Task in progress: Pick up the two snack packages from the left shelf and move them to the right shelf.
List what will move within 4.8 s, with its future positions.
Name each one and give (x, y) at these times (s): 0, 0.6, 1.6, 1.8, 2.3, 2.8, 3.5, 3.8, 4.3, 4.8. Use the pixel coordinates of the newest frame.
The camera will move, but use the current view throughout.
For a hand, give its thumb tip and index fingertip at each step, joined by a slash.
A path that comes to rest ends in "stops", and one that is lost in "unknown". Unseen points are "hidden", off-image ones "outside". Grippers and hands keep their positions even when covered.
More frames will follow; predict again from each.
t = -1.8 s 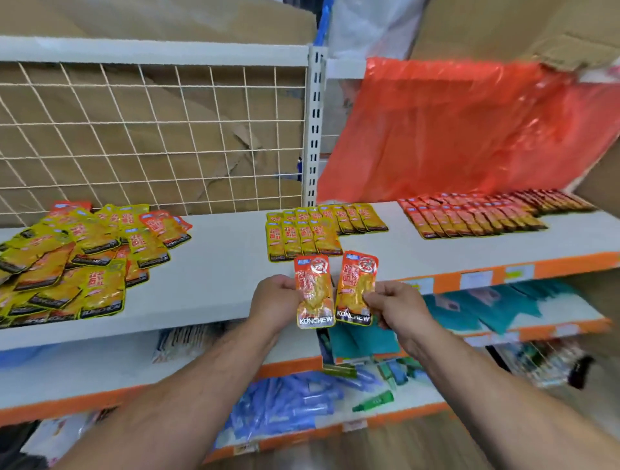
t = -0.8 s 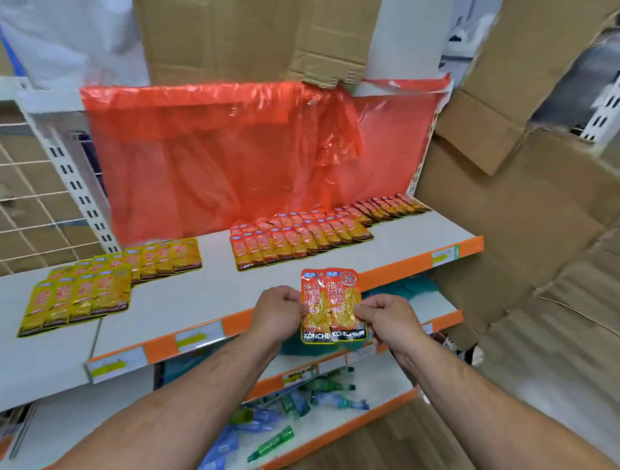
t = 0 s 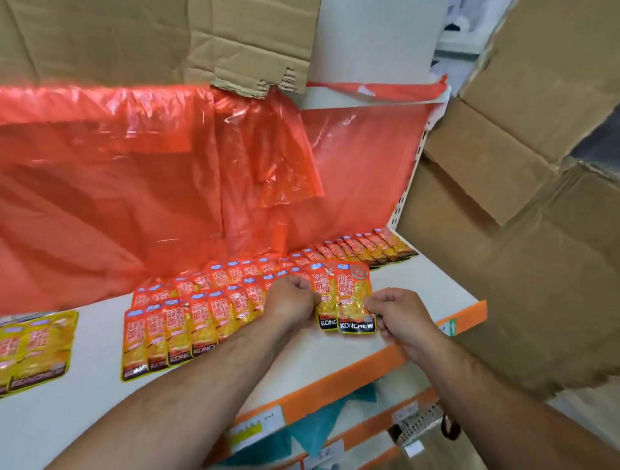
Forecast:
red snack packet: (355, 298) (353, 280) (352, 282) (349, 281) (347, 282) (344, 282) (350, 283) (350, 283) hidden hidden
left hand: (317, 300)/(313, 298) (320, 286)/(319, 288) (324, 279)/(315, 291) (322, 276)/(312, 285) (312, 294)/(299, 291) (311, 296)/(298, 293) (250, 359)/(215, 342) (175, 418)/(132, 394) outside outside
right hand: (363, 301)/(365, 307) (361, 279)/(363, 283) (360, 281)/(363, 284) (358, 281)/(365, 286) (359, 283)/(369, 287) (360, 275)/(359, 275) (265, 351)/(245, 321) (199, 405)/(175, 366) outside outside

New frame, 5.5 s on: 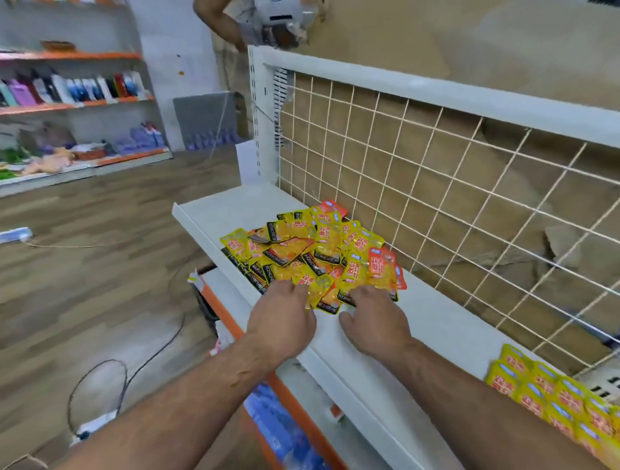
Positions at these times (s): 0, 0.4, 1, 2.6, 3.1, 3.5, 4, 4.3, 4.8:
yellow snack packet: (308, 284) (308, 290) (309, 296) hidden hidden hidden outside outside outside
yellow snack packet: (354, 277) (349, 283) (356, 306) (424, 370) (561, 460) outside outside outside outside
left hand: (311, 307)/(303, 292) (305, 297)/(294, 280) (311, 299)/(290, 290) unknown
right hand: (343, 309)/(349, 298) (342, 297)/(351, 308) (334, 306)/(360, 298) (424, 384)/(444, 403) outside outside outside outside outside

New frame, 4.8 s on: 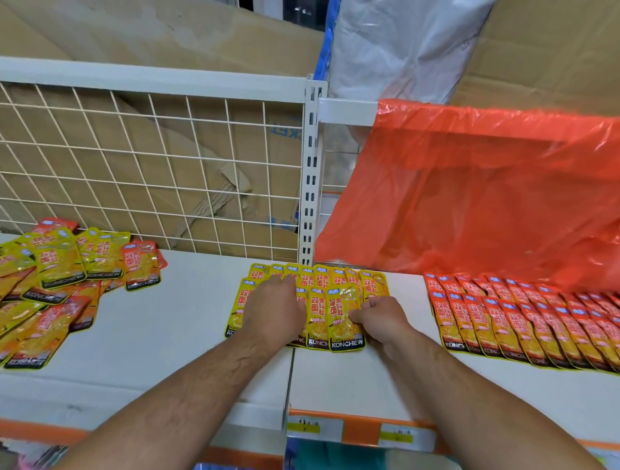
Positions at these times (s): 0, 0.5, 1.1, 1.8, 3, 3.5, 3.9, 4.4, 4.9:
red snack packet: (46, 332) (46, 332) (46, 332) (46, 332) (57, 322) (87, 314) (90, 314) (104, 323) (242, 410)
red snack packet: (140, 265) (140, 265) (140, 265) (140, 265) (142, 267) (153, 273) (146, 287) (186, 326) (297, 414)
left hand: (301, 291)/(292, 288) (301, 301)/(292, 298) (278, 327)/(268, 306) (132, 350)/(119, 321) (50, 328)/(23, 319) (73, 337)/(56, 335) (87, 330)/(58, 330) (102, 339)/(88, 335) (227, 427)/(226, 423)
right hand: (348, 319)/(367, 318) (352, 316)/(363, 319) (304, 325)/(304, 301) (160, 344)/(167, 312) (126, 279)/(153, 266) (134, 279)/(158, 269) (148, 294)/(154, 286) (190, 342)/(194, 338) (305, 439)/(316, 445)

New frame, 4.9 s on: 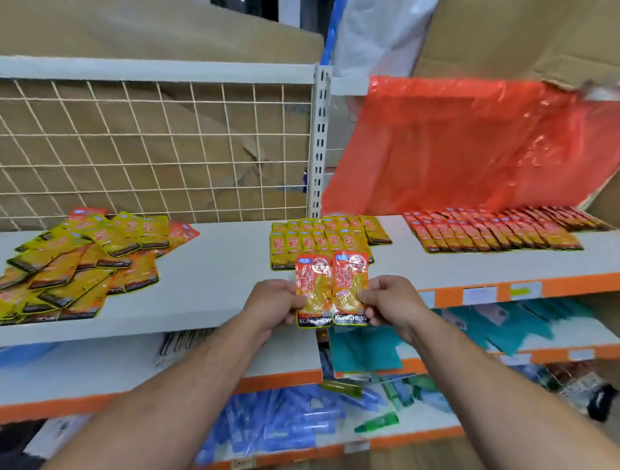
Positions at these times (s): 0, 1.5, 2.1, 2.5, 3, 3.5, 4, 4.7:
red snack packet: (314, 291) (564, 230) (587, 227) (590, 226) (593, 222) stops
red snack packet: (350, 288) (586, 234) (595, 229) (593, 230) (592, 227) (595, 226) (591, 226) (600, 225)
left hand: (306, 304)/(305, 300) (544, 243)/(546, 234) (565, 233)/(562, 235) (561, 232)/(562, 237) (563, 228)/(567, 231) (561, 223)/(553, 224) (565, 226)/(555, 226) (552, 235)/(524, 222)
right hand: (360, 297)/(369, 295) (586, 242)/(598, 241) (593, 234)/(595, 234) (589, 236)/(592, 231) (585, 231)/(589, 230) (586, 231)/(608, 228) (585, 225)/(594, 225) (550, 235)/(535, 222)

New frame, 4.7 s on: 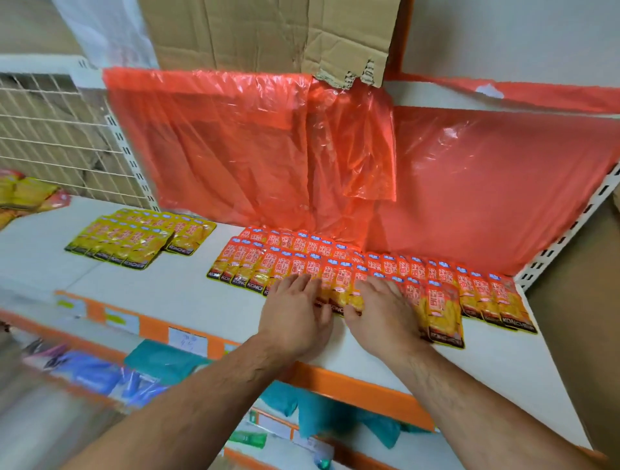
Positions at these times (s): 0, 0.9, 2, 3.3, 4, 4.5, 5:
yellow snack packet: hidden outside outside outside outside (8, 233) (41, 253)
yellow snack packet: hidden (20, 193) (20, 193) (20, 193) (4, 212) (23, 232) (43, 261)
left hand: (330, 302)/(321, 274) (28, 332)/(41, 306) outside outside outside (9, 246)/(1, 243) (40, 266)/(26, 260)
right hand: (346, 302)/(355, 278) (57, 318)/(78, 286) outside/(6, 217) (33, 192)/(38, 197) (28, 219)/(21, 218) (50, 239)/(45, 239) (76, 269)/(61, 273)

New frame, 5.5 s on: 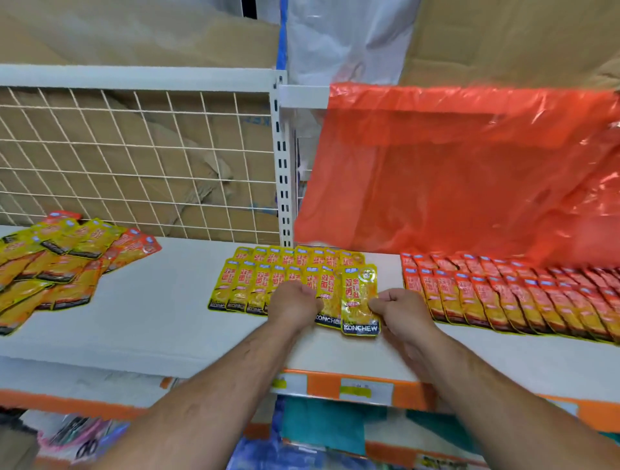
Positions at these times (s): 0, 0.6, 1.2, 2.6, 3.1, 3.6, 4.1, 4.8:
left hand: (320, 304)/(314, 302) (324, 302)/(319, 297) (326, 294)/(322, 290) (326, 292)/(317, 285) (261, 314)/(247, 298) (91, 332)/(78, 307) (11, 316)/(14, 307) (63, 235)/(58, 233)
right hand: (367, 302)/(371, 306) (368, 297)/(377, 299) (368, 296)/(373, 304) (361, 284)/(364, 282) (284, 312)/(287, 287) (128, 326)/(138, 293) (60, 299)/(75, 279) (75, 240)/(108, 235)

